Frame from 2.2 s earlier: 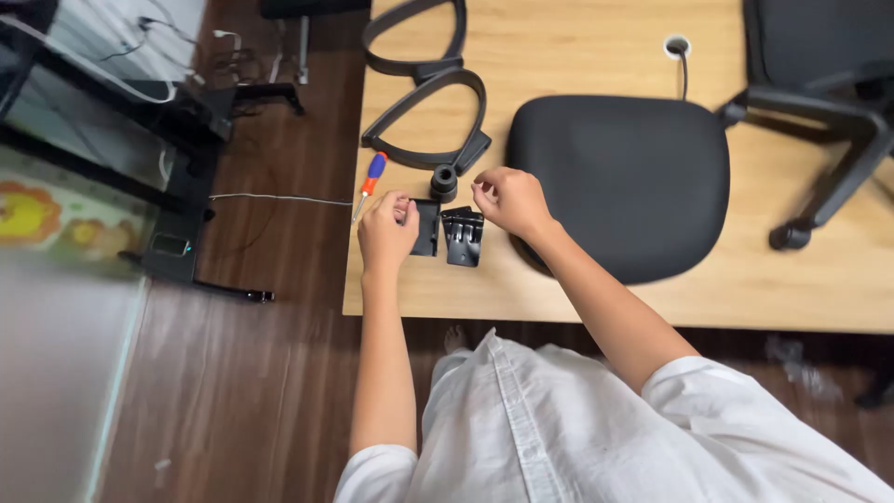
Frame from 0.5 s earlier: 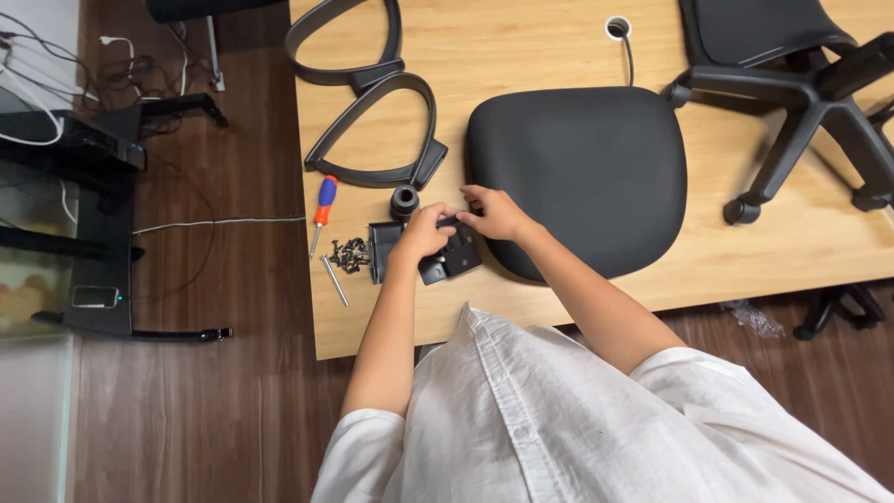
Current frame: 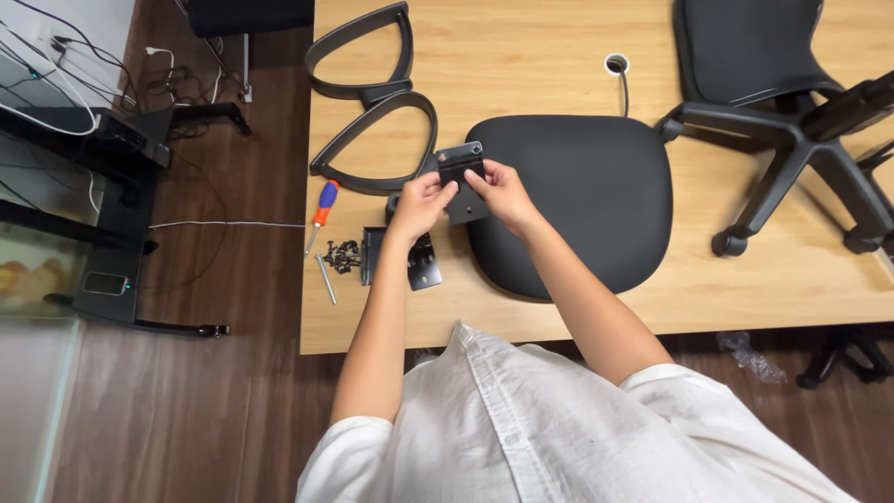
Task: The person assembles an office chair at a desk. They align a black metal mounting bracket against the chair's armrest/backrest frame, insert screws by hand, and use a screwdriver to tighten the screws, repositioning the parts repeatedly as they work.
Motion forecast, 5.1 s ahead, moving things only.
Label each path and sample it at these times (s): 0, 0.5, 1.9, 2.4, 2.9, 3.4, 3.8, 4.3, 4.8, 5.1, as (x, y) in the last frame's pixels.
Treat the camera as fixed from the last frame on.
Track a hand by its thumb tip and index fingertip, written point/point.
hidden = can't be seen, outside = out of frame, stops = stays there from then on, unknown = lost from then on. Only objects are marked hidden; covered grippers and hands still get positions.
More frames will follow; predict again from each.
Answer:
black metal mounting bracket: (464, 182) (457, 185) (472, 178) (479, 155) (514, 161) (534, 151) (528, 134) (548, 120) (528, 100) (533, 102)
black loop armrest: (377, 144) (377, 144) (390, 151) (439, 90) (481, 121) (489, 135) (489, 147) (495, 145) (484, 135) (475, 124)
left hand: (454, 186)/(457, 181) (436, 194)/(437, 188) (431, 194)/(423, 187) (432, 129)/(444, 119) (468, 152)/(485, 139) (481, 138)/(495, 138) (486, 134)/(496, 140) (499, 134)/(500, 143) (480, 126)/(490, 123) (493, 140)/(490, 118)
right hand: (467, 172)/(460, 174) (468, 166)/(455, 171) (475, 164)/(474, 164) (480, 153)/(489, 135) (511, 158)/(524, 129) (538, 150)/(547, 146) (544, 154)/(546, 145) (542, 145)/(538, 143) (507, 147)/(513, 133) (504, 142)/(504, 135)

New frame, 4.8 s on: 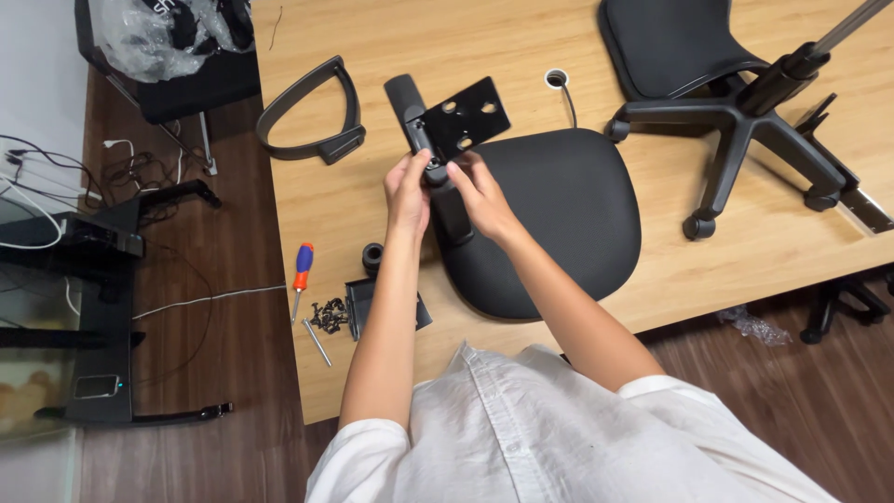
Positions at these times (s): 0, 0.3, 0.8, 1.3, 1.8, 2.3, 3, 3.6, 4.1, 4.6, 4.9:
black metal mounting bracket: (462, 120) (467, 121) (464, 112) (416, 133) (321, 153) (325, 148) (347, 140) (370, 130) (385, 128) (407, 121) (417, 117)
black loop armrest: (429, 159) (417, 152) (402, 152) (339, 174) (247, 197) (247, 176) (267, 159) (295, 148) (320, 158) (334, 153) (342, 155)
small black screw: hidden hidden hidden hidden hidden hidden hidden (441, 186) (425, 155) (387, 150) (361, 147)
left hand: (423, 152)/(432, 147) (437, 163)/(431, 143) (438, 156)/(421, 138) (397, 178)/(368, 160) (299, 197)/(275, 185) (302, 186)/(282, 171) (319, 174)/(302, 157) (341, 167)/(325, 148) (360, 166)/(345, 145) (376, 161)/(362, 148) (381, 162)/(373, 147)
right hand: (452, 167)/(455, 153) (448, 163)/(447, 156) (450, 165)/(440, 160) (442, 183)/(439, 189) (392, 261)/(390, 260) (420, 268)/(421, 257) (421, 267)/(421, 261) (442, 186)/(437, 189) (429, 158)/(424, 140) (390, 160)/(389, 145) (367, 156)/(365, 135)

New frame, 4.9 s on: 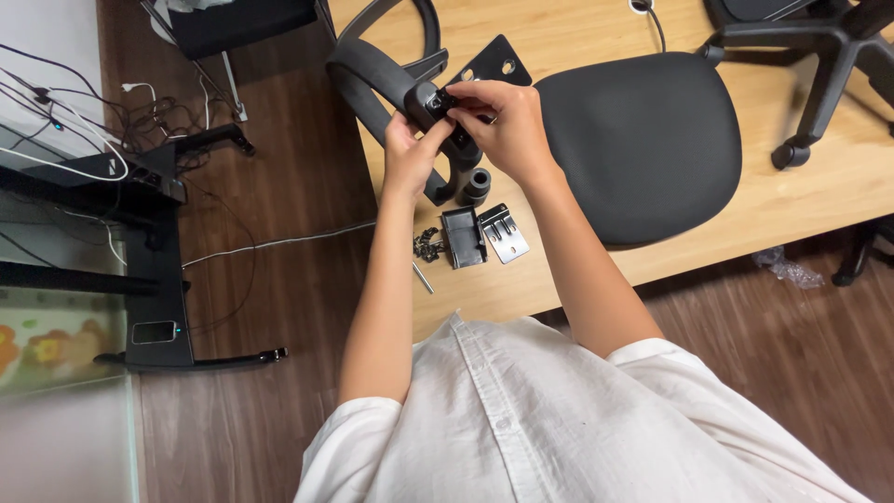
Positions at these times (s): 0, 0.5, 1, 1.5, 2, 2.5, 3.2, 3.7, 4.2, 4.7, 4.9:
black metal mounting bracket: (489, 70) (501, 64) (492, 59) (489, 57) (486, 56) (488, 56) (460, 56) (477, 63) (479, 60) (491, 50) (495, 56)
black loop armrest: (405, 112) (409, 113) (411, 114) (407, 114) (407, 114) (406, 114) (394, 107) (406, 106) (414, 99) (435, 83) (444, 103)
small black screw: (446, 101) (434, 107) (428, 105) (425, 104) (423, 105) (422, 109) (407, 86) (421, 86) (422, 84) (435, 71) (442, 78)
left hand: (449, 119)/(437, 103) (451, 121)/(439, 105) (445, 124)/(435, 106) (443, 120)/(433, 101) (441, 121)/(432, 101) (442, 127)/(431, 105) (427, 101)/(413, 82) (436, 104)/(428, 94) (435, 100)/(432, 83) (449, 104)/(402, 83) (460, 95)/(432, 67)
right hand: (451, 111)/(452, 87) (445, 114)/(435, 94) (435, 119)/(432, 93) (430, 114)/(434, 92) (426, 116)/(432, 99) (429, 121)/(429, 102) (460, 82)/(447, 76) (442, 115)/(432, 114) (443, 118)/(436, 103) (455, 107)/(452, 94) (463, 112)/(454, 99)

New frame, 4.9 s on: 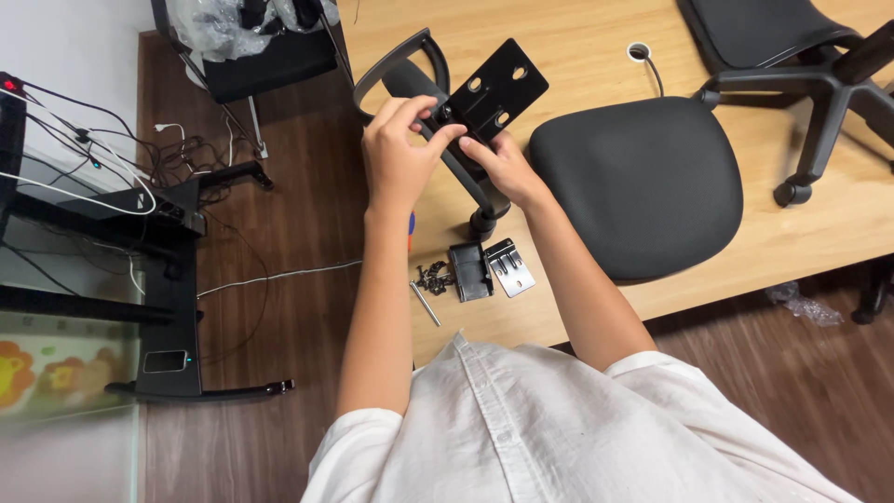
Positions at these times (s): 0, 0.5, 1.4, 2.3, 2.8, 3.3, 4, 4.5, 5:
black metal mounting bracket: (494, 92) (498, 96) (494, 96) (493, 95) (495, 97) (498, 94) (498, 94) (495, 102) (514, 100)
black loop armrest: (447, 134) (456, 142) (456, 157) (456, 159) (459, 159) (463, 159) (472, 164) (475, 167) (500, 162)
small black screw: (443, 112) (449, 119) (450, 122) (447, 119) (448, 120) (450, 118) (454, 116) (453, 122) (472, 115)
left hand: (459, 126)/(433, 102) (448, 123)/(444, 111) (445, 124)/(445, 112) (442, 123)/(445, 108) (441, 124)/(446, 107) (448, 124)/(448, 108) (451, 120)/(447, 107) (446, 123)/(446, 116) (428, 169)/(423, 157)
right hand: (464, 142)/(456, 131) (466, 148)/(462, 142) (465, 148)/(456, 145) (465, 147)/(456, 146) (466, 147)/(456, 147) (469, 146)/(461, 145) (468, 147)/(459, 144) (472, 161)/(469, 150) (491, 152)/(487, 143)

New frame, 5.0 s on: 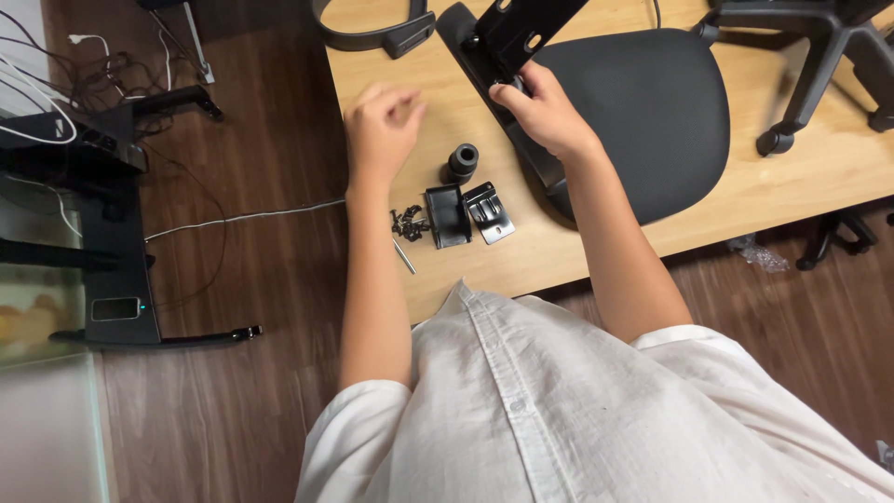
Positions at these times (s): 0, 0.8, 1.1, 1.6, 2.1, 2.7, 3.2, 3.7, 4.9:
black metal mounting bracket: (524, 25) (538, 18) (537, 17) (532, 20) (532, 20) (532, 23) (535, 13) stops
small black screw: hidden hidden hidden (497, 68) (511, 80) stops
left hand: (421, 108)/(416, 92) (427, 216)/(425, 211) (424, 177)/(419, 172) (492, 74)/(490, 62) (489, 85)/(505, 74) (508, 79)/(512, 68) (507, 80)/(505, 70) (517, 77)/(508, 66) (522, 77)/(510, 62)
right hand: (494, 89)/(489, 78) (500, 91)/(501, 80) (500, 90)/(497, 77) (489, 93)/(486, 83) (493, 99)/(485, 85) (510, 85)/(517, 100) (534, 54)/(493, 60) (539, 57)/(495, 61) (545, 54)/(495, 65)

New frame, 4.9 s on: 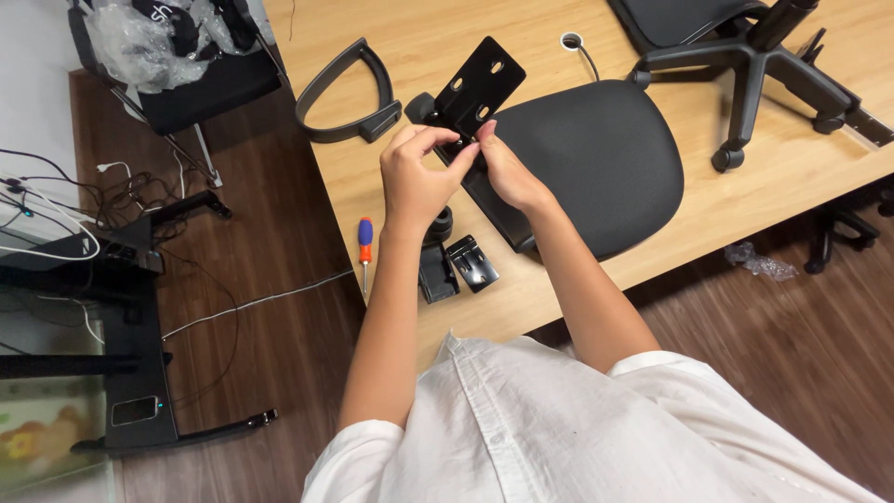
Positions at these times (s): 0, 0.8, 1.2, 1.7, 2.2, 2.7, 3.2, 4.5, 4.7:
left hand: (469, 146)/(456, 135) (477, 148)/(451, 119) (472, 145)/(444, 126) (468, 149)/(444, 132) (471, 147)/(443, 134) (477, 145)/(445, 127) (479, 148)/(454, 119) (449, 127)/(427, 104) (450, 133)/(432, 101)
right hand: (491, 122)/(454, 135) (496, 122)/(452, 126) (494, 125)/(467, 147) (494, 123)/(455, 127) (496, 124)/(454, 124) (501, 123)/(466, 127) (499, 121)/(464, 116) (502, 132)/(471, 127) (500, 135)/(474, 140)

